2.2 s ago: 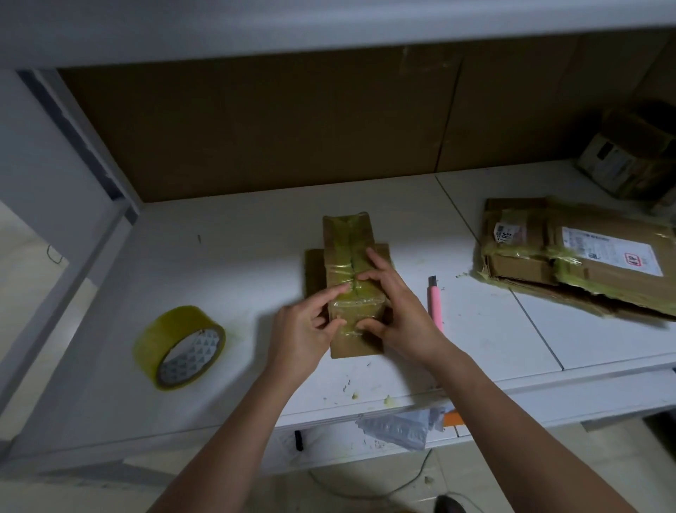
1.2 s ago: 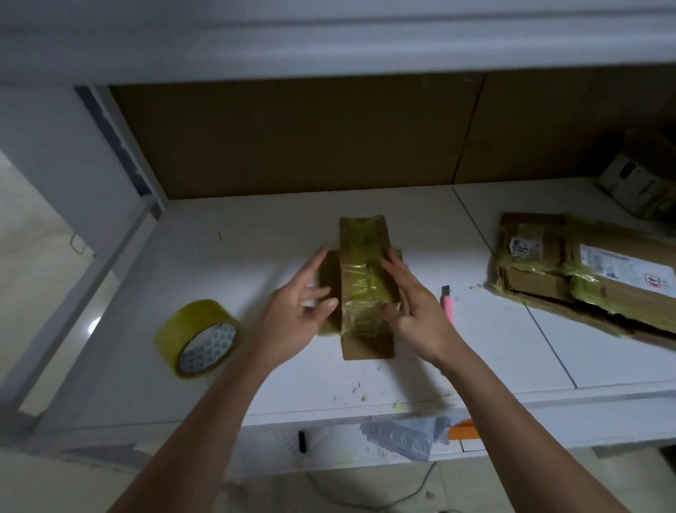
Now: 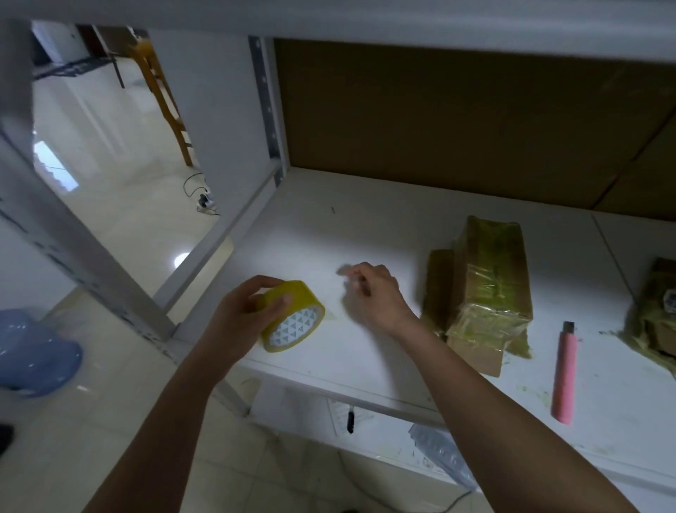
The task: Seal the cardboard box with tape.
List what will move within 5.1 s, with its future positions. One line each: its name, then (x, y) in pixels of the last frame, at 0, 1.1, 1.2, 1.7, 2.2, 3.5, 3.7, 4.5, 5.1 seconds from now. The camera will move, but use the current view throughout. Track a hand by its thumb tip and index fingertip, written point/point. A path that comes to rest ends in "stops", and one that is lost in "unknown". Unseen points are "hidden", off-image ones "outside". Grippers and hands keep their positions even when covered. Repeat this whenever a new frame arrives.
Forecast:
small taped cardboard box: (490, 288) (490, 288) (490, 288) (490, 288) (490, 288) (497, 291) (494, 289) (472, 279) (473, 274)
yellow tape roll: (289, 315) (310, 304) (325, 300) (448, 286) (423, 305) (426, 312) (424, 313) (401, 328) (398, 330)
left hand: (285, 298)/(287, 291) (299, 298)/(306, 282) (315, 294)/(321, 279) (429, 251)/(434, 237) (458, 294)/(460, 290) (454, 302)/(455, 301) (455, 297)/(456, 299) (444, 298)/(428, 299) (437, 290)/(426, 300)
right hand: (362, 286)/(344, 277) (352, 275)/(354, 282) (371, 269)/(364, 272) (497, 265)/(510, 230) (558, 306)/(564, 301) (525, 325)/(528, 290) (527, 309)/(511, 281) (503, 296)/(504, 276) (562, 370)/(543, 347)

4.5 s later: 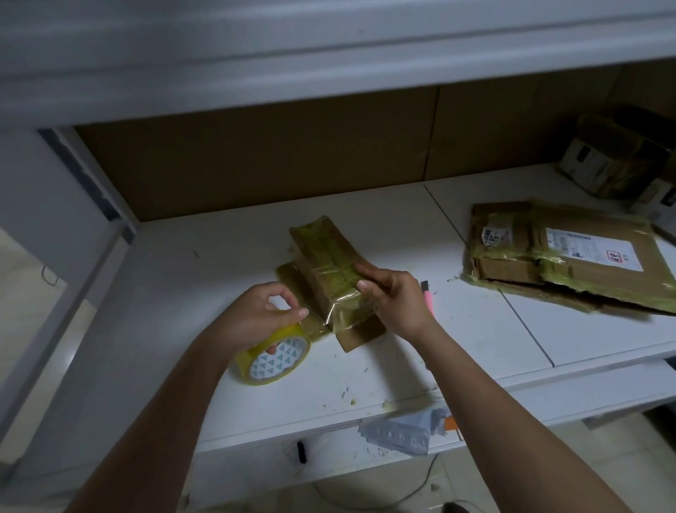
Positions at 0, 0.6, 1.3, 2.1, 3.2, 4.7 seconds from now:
yellow tape roll: (272, 351) (271, 354) (270, 356) (269, 352) (264, 356) (152, 383)
pink utility knife: (428, 300) (429, 328) (404, 296) (350, 325) (452, 315) (419, 303)
left hand: (306, 305)/(294, 312) (298, 300)/(294, 313) (290, 305)/(295, 315) (291, 300)/(287, 309) (287, 309)/(286, 318) (188, 342)/(167, 353)
right hand: (359, 283)/(356, 264) (427, 325)/(409, 311) (394, 304)/(402, 284) (331, 321)/(322, 318) (428, 297)/(416, 292) (230, 332)/(247, 347)

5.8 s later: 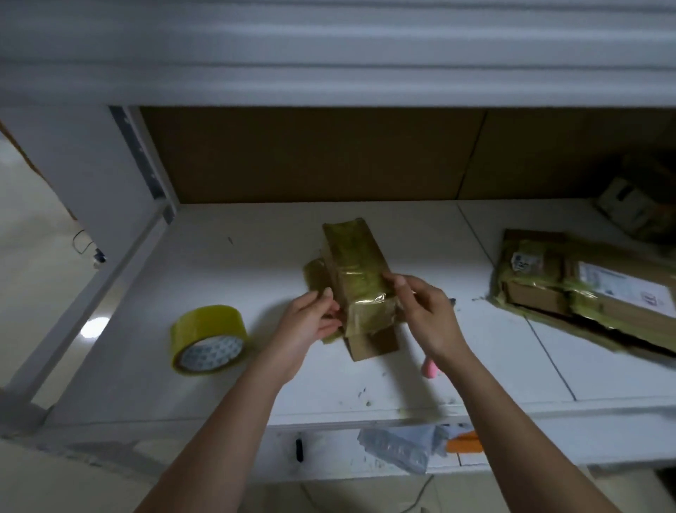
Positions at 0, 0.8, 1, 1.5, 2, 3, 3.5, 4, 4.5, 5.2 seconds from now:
small taped cardboard box: (358, 281) (364, 286) (363, 285) (361, 287) (361, 287) (362, 286) (352, 288) (349, 278) (361, 281) (370, 289)
left hand: (330, 292)/(339, 306) (345, 323)/(369, 292) (377, 318)/(370, 294) (352, 318)/(360, 302) (348, 328)/(359, 297) (362, 315)/(362, 300) (326, 268)/(293, 236) (315, 262)/(289, 237) (345, 315)/(353, 279) (352, 313)/(366, 293)
right hand: (397, 278)/(381, 273) (376, 313)/(382, 295) (367, 320)/(384, 302) (383, 311)/(384, 299) (385, 327)/(382, 298) (376, 312)/(382, 303) (404, 296)/(391, 285) (403, 285)/(417, 262) (367, 317)/(370, 281) (383, 314)/(380, 282)

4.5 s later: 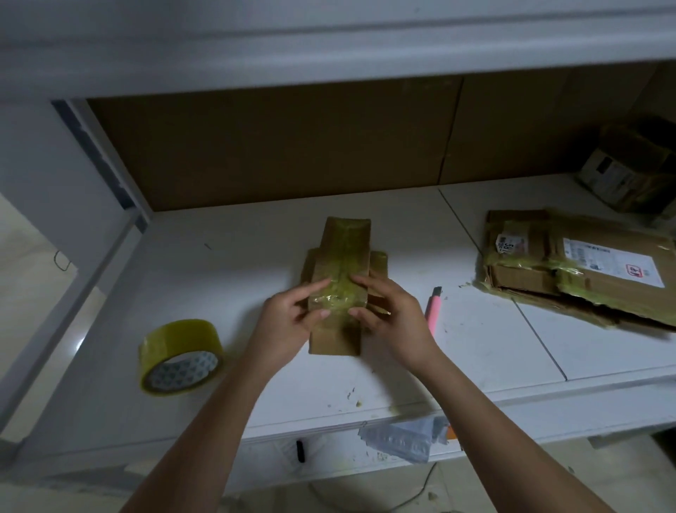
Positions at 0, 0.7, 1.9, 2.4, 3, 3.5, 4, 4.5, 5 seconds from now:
yellow tape roll: (181, 356) (181, 356) (181, 356) (181, 356) (181, 356) (181, 356) (181, 356) (138, 379) (128, 388)
left hand: (327, 315)/(332, 277) (335, 312)/(346, 291) (344, 308)/(350, 296) (342, 310)/(352, 292) (341, 312)/(350, 298) (329, 308)/(344, 288) (212, 314)/(197, 298) (157, 351)/(157, 353) (135, 363)/(143, 361)
right hand: (349, 315)/(350, 277) (366, 311)/(360, 278) (377, 299)/(362, 285) (379, 306)/(366, 283) (381, 292)/(367, 291) (367, 306)/(367, 291) (278, 293)/(255, 283) (233, 343)/(225, 349) (206, 352)/(168, 356)

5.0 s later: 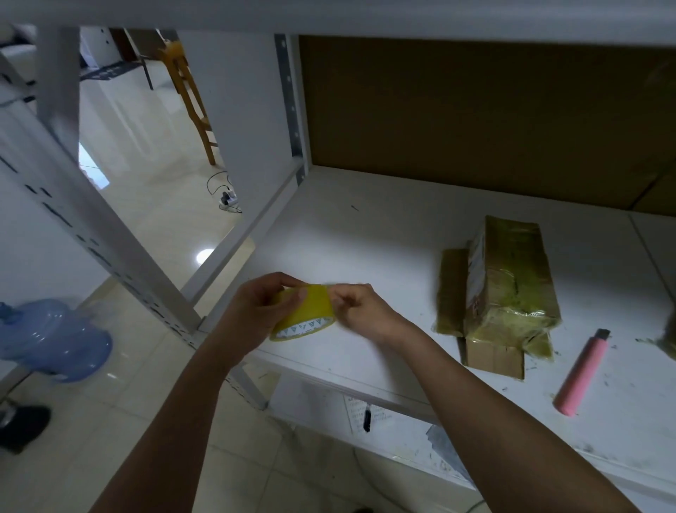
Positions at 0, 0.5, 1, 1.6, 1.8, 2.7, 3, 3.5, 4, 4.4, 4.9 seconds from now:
yellow tape roll: (302, 312) (302, 317) (353, 280) (446, 293) (464, 307) (455, 315) (457, 318) (456, 315) (453, 313) (415, 321) (417, 328)
left hand: (300, 293)/(304, 293) (304, 299)/(306, 294) (337, 251)/(346, 246) (473, 274)/(455, 273) (495, 276)/(464, 284) (485, 289)/(463, 295) (484, 289)/(462, 297) (477, 286)/(482, 291) (465, 285)/(454, 296) (448, 289)/(441, 294) (450, 291)/(439, 299)
right hand: (343, 303)/(313, 296) (339, 311)/(328, 324) (384, 266)/(381, 275) (572, 295)/(559, 300) (594, 320)/(576, 319) (543, 318)/(556, 312) (513, 336)/(547, 293) (551, 324)/(543, 279) (508, 301)/(501, 286) (489, 293)/(491, 298) (492, 295)/(500, 291)

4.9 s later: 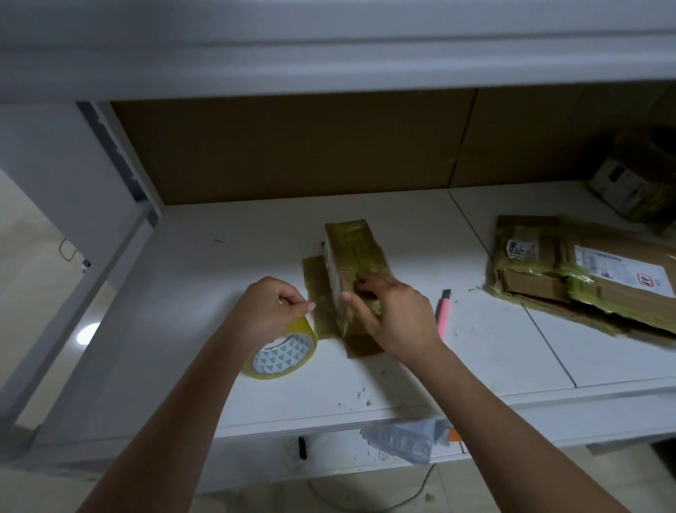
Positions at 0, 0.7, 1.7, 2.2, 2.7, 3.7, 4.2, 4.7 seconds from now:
yellow tape roll: (280, 349) (277, 352) (268, 348) (268, 347) (271, 346) (197, 347) (184, 355) (162, 343)
pink utility knife: (443, 315) (422, 332) (370, 341) (420, 306) (432, 328) stops
left hand: (314, 299)/(306, 310) (301, 303)/(310, 315) (299, 298)/(300, 305) (288, 293)/(293, 304) (291, 297)/(296, 306) (215, 352)/(198, 309) (234, 330)/(216, 308) (254, 291)/(252, 285)
right hand: (344, 293)/(356, 286) (441, 317)/(438, 309) (342, 332)/(346, 338) (389, 279)/(381, 270) (454, 307)/(437, 274) (247, 313)/(259, 327) (249, 329)/(263, 316) (351, 284)/(340, 270)

